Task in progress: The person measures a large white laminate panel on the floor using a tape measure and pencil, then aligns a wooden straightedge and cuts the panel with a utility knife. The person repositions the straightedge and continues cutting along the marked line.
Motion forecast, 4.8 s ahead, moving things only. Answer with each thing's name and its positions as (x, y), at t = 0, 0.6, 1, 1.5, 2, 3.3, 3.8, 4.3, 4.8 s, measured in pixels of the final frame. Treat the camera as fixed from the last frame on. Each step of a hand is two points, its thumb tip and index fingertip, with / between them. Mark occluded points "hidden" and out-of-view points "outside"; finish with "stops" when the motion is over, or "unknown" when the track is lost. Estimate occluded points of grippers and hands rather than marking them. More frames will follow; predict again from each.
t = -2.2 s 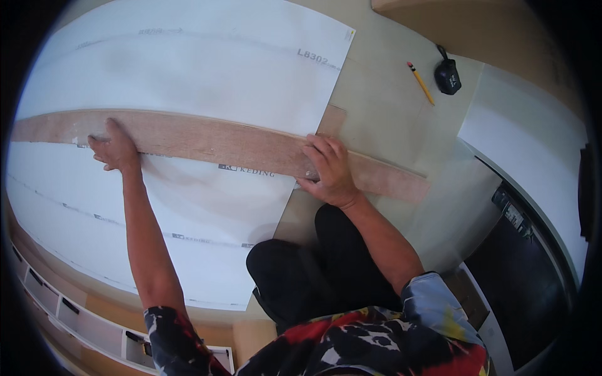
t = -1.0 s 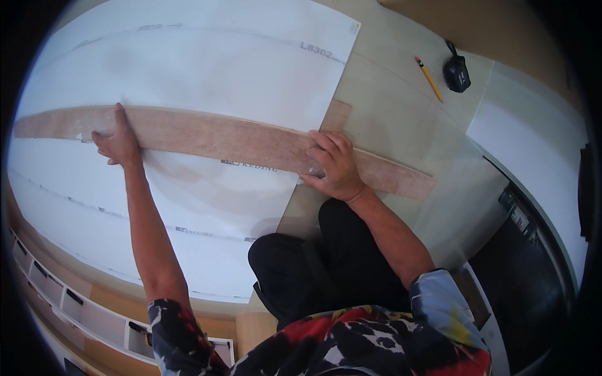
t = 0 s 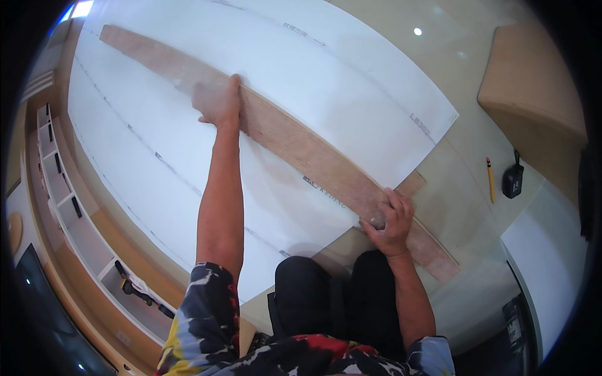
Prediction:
long wooden straightedge: (265, 122) (268, 122) (267, 122) (268, 121) (268, 122) (267, 122) (267, 122) (266, 121) (277, 131)

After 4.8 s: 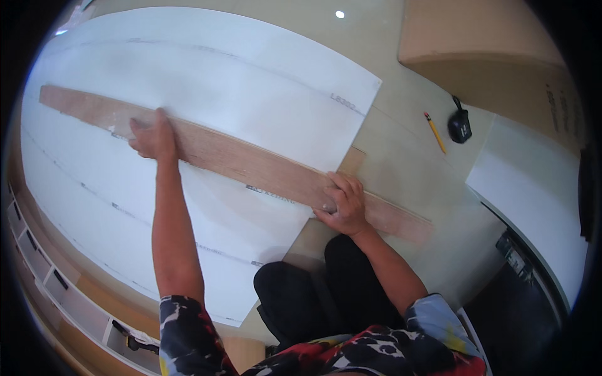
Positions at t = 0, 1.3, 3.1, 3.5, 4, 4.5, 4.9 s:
long wooden straightedge: (209, 150) (205, 150) (136, 136) (137, 122) (126, 120) stops
stained yellowish plywood board: hidden hidden hidden hidden outside (229, 71) (220, 79)
left hand: (161, 110)/(131, 121) (150, 123)/(136, 124) (163, 141)/(153, 146) (159, 133)/(144, 134) (151, 125)/(138, 126) (150, 123)/(135, 126) (153, 110)/(135, 125)
right hand: (321, 208)/(329, 191) (318, 204)/(332, 187) outside outside (374, 112)/(368, 77) (344, 160)/(339, 138) (333, 165)/(334, 154)

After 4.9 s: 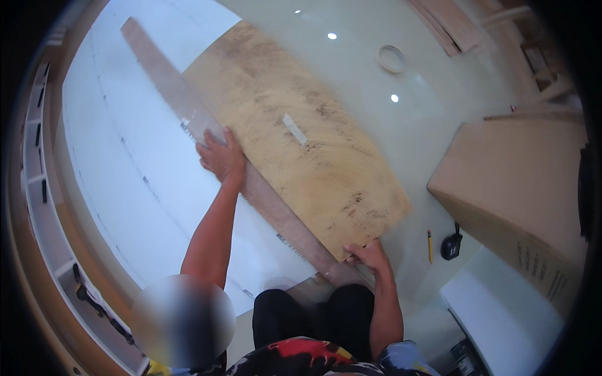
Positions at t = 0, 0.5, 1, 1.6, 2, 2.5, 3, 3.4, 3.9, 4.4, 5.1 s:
stained yellowish plywood board: (292, 136) (285, 143) (279, 147) (282, 151) (287, 149) (283, 149) (281, 140) (287, 136) (285, 134) (284, 136) (299, 131)
left hand: (229, 130)/(205, 131) (232, 134)/(203, 136) (229, 133)/(200, 136) (232, 137)/(201, 139) (238, 140)/(202, 140) (235, 141)/(202, 139) (231, 136)/(198, 136) (232, 134)/(199, 136) (228, 134)/(197, 134) (233, 134)/(202, 134) (236, 135)/(211, 131)
right hand: (347, 245)/(349, 236) (376, 224)/(386, 230) (368, 234)/(378, 235) (384, 214)/(395, 213) (396, 199)/(403, 186) (391, 205)/(399, 192) (390, 213)/(406, 203) (387, 212)/(408, 205) (383, 210)/(404, 200) (386, 208)/(408, 199) (376, 186)/(397, 171)

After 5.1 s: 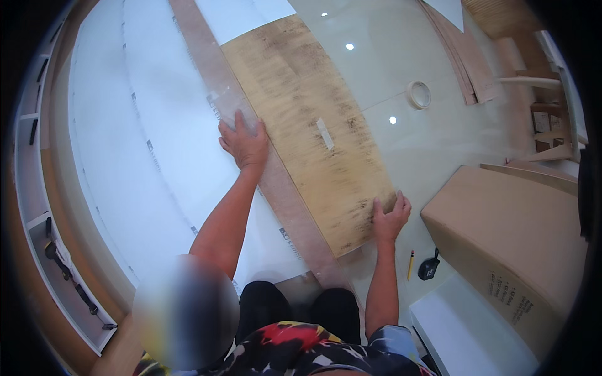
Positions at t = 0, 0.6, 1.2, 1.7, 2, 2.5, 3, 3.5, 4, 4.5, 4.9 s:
long wooden straightedge: (230, 102) (230, 102) (232, 102) (233, 103) (229, 108) (236, 110) (274, 182) (275, 186) (280, 191) (280, 190) (272, 174)
stained yellowish plywood board: (318, 134) (318, 135) (374, 118) (453, 97) (450, 64) hidden hidden hidden hidden hidden hidden
left hand: (261, 122)/(237, 111) (261, 123)/(237, 111) (249, 120)/(233, 110) (252, 125)/(235, 115) (249, 131)/(233, 120) (250, 130)/(233, 117) (248, 118)/(230, 109) (247, 113)/(228, 105) (246, 113)/(227, 106) (248, 114)/(229, 106) (262, 115)/(231, 103)
right hand: (377, 202)/(398, 192) (378, 198)/(395, 194) (409, 201)/(406, 212) (445, 158)/(439, 163) (453, 106)/(448, 111) (383, 192)/(385, 186) (321, 280)/(342, 264) (312, 276)/(337, 261) stops

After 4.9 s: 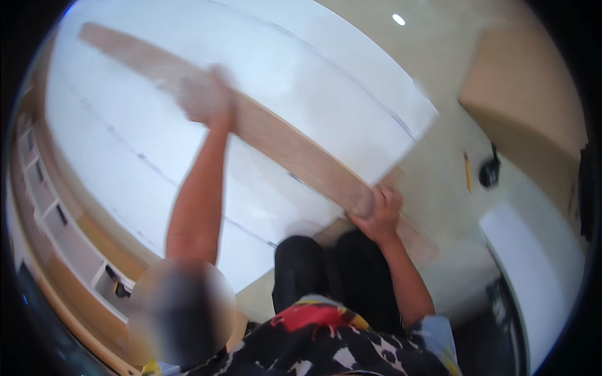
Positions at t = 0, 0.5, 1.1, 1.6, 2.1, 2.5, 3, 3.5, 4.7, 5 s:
long wooden straightedge: (252, 122) (248, 122) (246, 122) (245, 122) (244, 123) (258, 134) (263, 128) (184, 80) (185, 95) (184, 91)
left hand: (213, 71)/(180, 81) (216, 78)/(180, 86) (214, 77)/(179, 86) (214, 79)/(180, 85) (212, 80)/(178, 88) (207, 74)/(181, 87) (197, 82)/(186, 81) (202, 91)/(190, 90) (215, 110)/(198, 111) (219, 109)/(200, 108)
right hand: (353, 210)/(374, 187) (352, 210)/(373, 189) (353, 210)/(373, 188) (353, 210)/(373, 189) (352, 211)/(372, 189) (344, 212)/(367, 185) (365, 198)/(372, 184) (417, 177)/(420, 175) outside unknown

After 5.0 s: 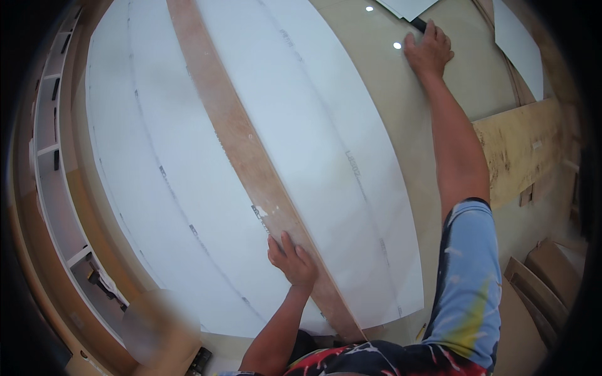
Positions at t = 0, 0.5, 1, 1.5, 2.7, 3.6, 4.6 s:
long wooden straightedge: (271, 202) (276, 204) (277, 204) (278, 206) (317, 270) (277, 211) (281, 211)
black and yellow utility knife: (420, 25) (421, 40) (335, 223) (302, 197) (360, 317) (334, 253) (313, 222)
left hand: (299, 249)/(282, 235) (303, 245)/(286, 231) (299, 241)/(284, 227) (299, 234)/(284, 220) (297, 228)/(282, 211) (294, 231)/(278, 217) (296, 230)/(282, 216)
right hand: (411, 35)/(428, 21) (418, 59)/(431, 55) (334, 239)/(337, 237) (303, 219)/(313, 217) (359, 324)/(365, 324) (331, 276)/(338, 270) (321, 249)/(325, 239)

